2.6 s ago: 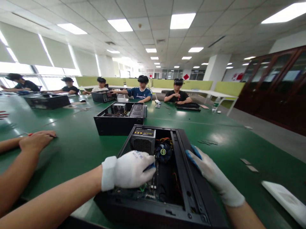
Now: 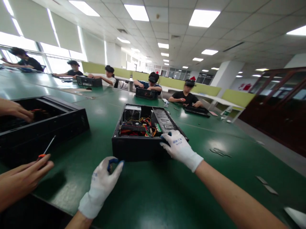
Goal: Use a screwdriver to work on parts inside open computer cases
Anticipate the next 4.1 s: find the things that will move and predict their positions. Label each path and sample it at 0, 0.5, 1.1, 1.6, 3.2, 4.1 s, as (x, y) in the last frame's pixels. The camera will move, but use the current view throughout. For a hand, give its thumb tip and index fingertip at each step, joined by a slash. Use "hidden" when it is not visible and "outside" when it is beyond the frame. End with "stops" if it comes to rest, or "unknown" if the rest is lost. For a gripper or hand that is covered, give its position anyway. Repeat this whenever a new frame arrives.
black open computer case with red graphics card: (146, 132) (177, 170) (186, 197) (189, 215) (184, 203) (174, 203)
small square CPU chip: hidden (106, 194) (101, 212) outside (98, 224) hidden
left hand: (121, 162)/(116, 161) (122, 184)/(114, 190) (124, 205)/(106, 220) (118, 221)/outside (125, 223)/(105, 220) (160, 166)/(157, 150)
right hand: (161, 143)/(162, 136) (202, 204)/(199, 189) outside outside outside (164, 179)/(163, 160)

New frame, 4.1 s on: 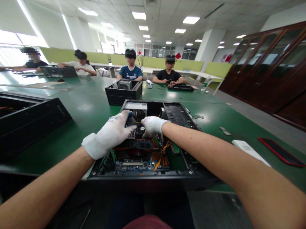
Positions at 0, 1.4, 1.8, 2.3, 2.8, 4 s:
left hand: (134, 125)/(133, 116) (142, 139)/(145, 133) (144, 139)/(144, 134) (144, 140)/(147, 132) (143, 140)/(144, 133) (146, 186)/(134, 174)
right hand: (145, 138)/(144, 126) (155, 125)/(155, 116) (155, 124)/(155, 116) (156, 124)/(155, 116) (155, 124)/(155, 116) (200, 138)/(195, 131)

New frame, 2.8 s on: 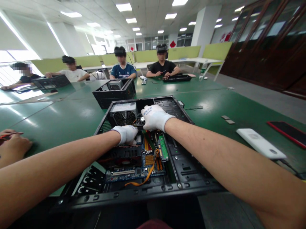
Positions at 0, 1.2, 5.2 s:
black open computer case with red graphics card: (143, 156) (148, 153) (35, 138)
left hand: (135, 143)/(137, 136) (124, 210)/(114, 193) unknown
right hand: (145, 126)/(145, 116) (193, 136)/(189, 127) unknown

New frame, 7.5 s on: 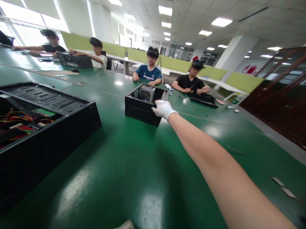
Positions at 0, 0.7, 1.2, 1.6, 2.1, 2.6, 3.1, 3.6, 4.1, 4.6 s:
black open computer case with purple port: (146, 104) (169, 162) (197, 211) outside outside outside outside (200, 228) stops
round CPU cooler fan: hidden outside outside outside outside outside outside (169, 196) (178, 189) (200, 174)
right hand: (152, 108)/(156, 105) (191, 208)/(199, 202) outside outside outside outside unknown

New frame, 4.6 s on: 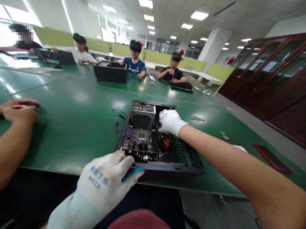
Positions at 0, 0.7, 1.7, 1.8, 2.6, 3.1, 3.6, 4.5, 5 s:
round CPU cooler fan: (161, 124) (164, 127) hidden hidden (176, 128) stops
left hand: (139, 167)/(131, 163) (140, 168)/(134, 161) (161, 130)/(160, 117) (161, 131)/(161, 119) (142, 139)/(144, 134) stops
right hand: (158, 129)/(162, 118) (158, 122)/(162, 118) (163, 122)/(165, 127) (163, 123)/(165, 127) (173, 112)/(174, 120) stops

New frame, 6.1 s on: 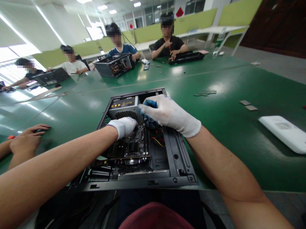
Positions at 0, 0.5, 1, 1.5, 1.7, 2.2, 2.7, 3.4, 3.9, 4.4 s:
black open computer case with purple port: (137, 144) (137, 144) (137, 144) (137, 144) (137, 144) (137, 144) (137, 144) (139, 142) (138, 142) (65, 154)
right hand: (140, 107)/(149, 115) (139, 106)/(149, 116) (139, 106)/(149, 116) (139, 107)/(150, 116) (139, 107)/(149, 116) (139, 108)/(148, 116) (140, 108)/(148, 116) (155, 100)/(158, 94) (152, 119)/(150, 108) unknown

